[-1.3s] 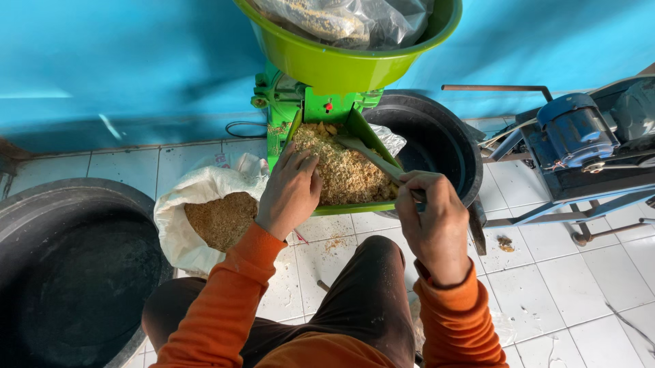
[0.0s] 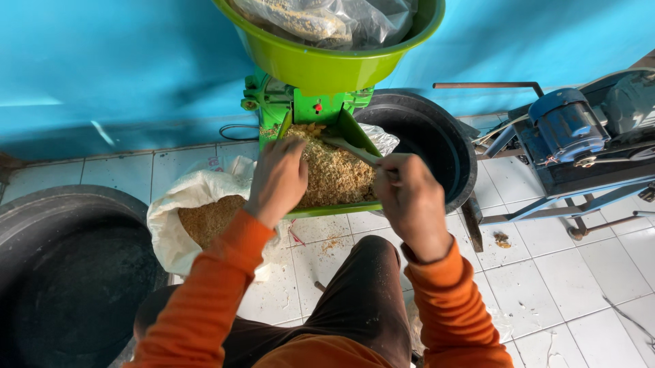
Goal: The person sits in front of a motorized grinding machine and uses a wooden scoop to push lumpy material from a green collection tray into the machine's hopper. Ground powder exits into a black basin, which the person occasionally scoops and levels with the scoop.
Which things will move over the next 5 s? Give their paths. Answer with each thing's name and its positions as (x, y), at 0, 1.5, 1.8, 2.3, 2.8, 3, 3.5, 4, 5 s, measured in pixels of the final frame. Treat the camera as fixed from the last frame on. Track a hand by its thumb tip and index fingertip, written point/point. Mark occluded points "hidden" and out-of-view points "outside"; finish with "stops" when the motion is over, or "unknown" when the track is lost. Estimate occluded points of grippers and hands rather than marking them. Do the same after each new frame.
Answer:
wooden scoop: (363, 155) (352, 154) (369, 161) (394, 158) (391, 150) (380, 154) (372, 155) (361, 131) (355, 145)
left hand: (300, 160)/(303, 143) (297, 172)/(294, 156) (303, 174)/(299, 159) (305, 178)/(304, 163) stops
right hand: (382, 168)/(391, 166) (365, 178)/(372, 172) (384, 183)/(393, 179) (431, 175)/(445, 171) (424, 155)/(435, 148) (402, 167)/(413, 159) (387, 167)/(397, 163) (387, 136)/(399, 132) (371, 165)/(378, 162)

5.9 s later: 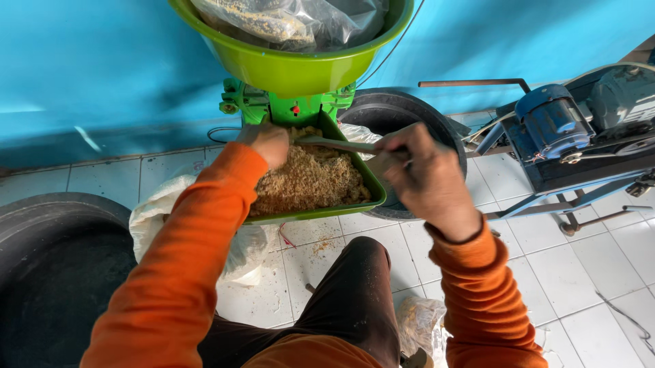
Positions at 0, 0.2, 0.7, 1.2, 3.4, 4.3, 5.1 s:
wooden scoop: (353, 146) (355, 153) (345, 149) (358, 145) (392, 174) (375, 160) (383, 155)
left hand: (274, 153)/(272, 154) (269, 166)/(270, 168) (280, 141)/(281, 136) (283, 139)/(279, 145) unknown
right hand: (389, 154)/(398, 146) (379, 161)/(390, 153) (372, 153)/(383, 146) (374, 150)/(385, 144) (424, 175)/(420, 179) (389, 153)/(382, 157) (408, 152)/(405, 154)

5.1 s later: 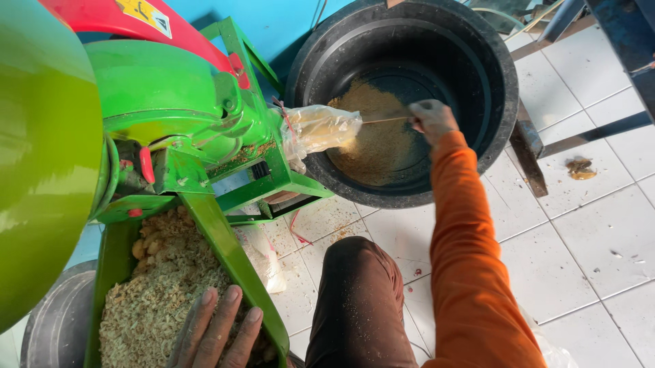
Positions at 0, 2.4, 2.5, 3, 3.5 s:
wooden scoop: (379, 120) hidden (360, 126) (426, 139) (428, 132)
right hand: (413, 106)/(411, 107) (317, 122)/(307, 121) (352, 124)/(347, 124) (454, 139)/(451, 136) (433, 160)/(443, 153)

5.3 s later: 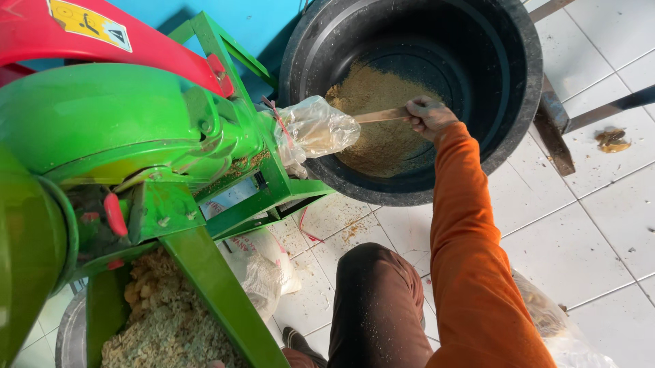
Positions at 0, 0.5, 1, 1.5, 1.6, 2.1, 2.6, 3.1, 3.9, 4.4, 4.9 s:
wooden scoop: (379, 116) (369, 116) (360, 117) (417, 142) (397, 153) (364, 161) (406, 126) (433, 142) (408, 139) (378, 136) (405, 148)
right hand: (401, 98)/(398, 101) (267, 119)/(264, 123) (355, 114)/(353, 117) (451, 141)/(448, 138) (432, 160)/(427, 151) (375, 155)/(376, 155) (414, 138)/(421, 139) (446, 169)/(450, 167) (450, 154)/(447, 152) (406, 129)/(410, 136) (450, 150)/(446, 147)

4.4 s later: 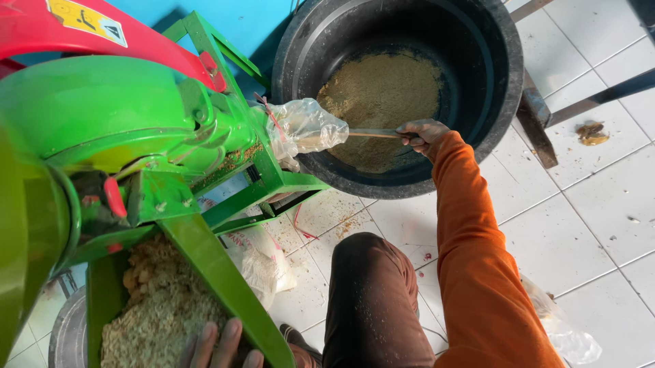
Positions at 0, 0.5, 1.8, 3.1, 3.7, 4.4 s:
wooden scoop: (368, 132) (395, 143) (373, 135) hidden (361, 111) hidden
left hand: (270, 351)/(254, 335) (268, 350)/(256, 326) (303, 158)/(304, 98) (284, 143)/(278, 93) (286, 141)/(277, 91) (282, 139)/(271, 96)
right hand: (395, 125)/(399, 131) (438, 144)/(435, 142) (407, 138)/(409, 133) (274, 117)/(263, 105) (368, 106)/(367, 109) (301, 114)/(294, 111)

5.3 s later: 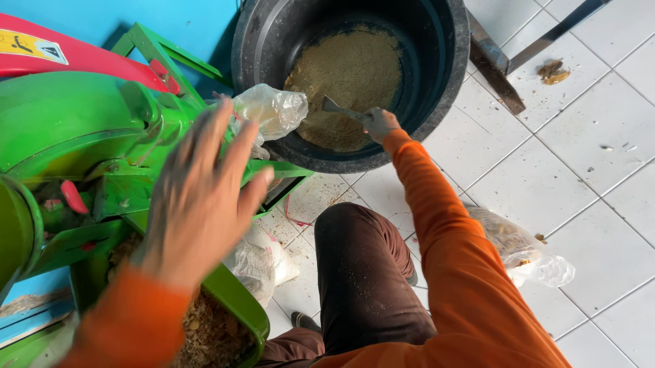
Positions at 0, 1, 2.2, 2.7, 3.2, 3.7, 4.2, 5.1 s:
wooden scoop: (350, 113) (366, 101) (243, 266) (202, 307) (167, 321) (179, 286) (179, 331) (179, 357)
right hand: (358, 113)/(359, 113) (378, 123)/(379, 112) (330, 300)/(315, 262) (241, 326)/(242, 308) (204, 341)/(212, 319) (227, 312)/(232, 286) (217, 356)/(218, 337) outside/(225, 360)

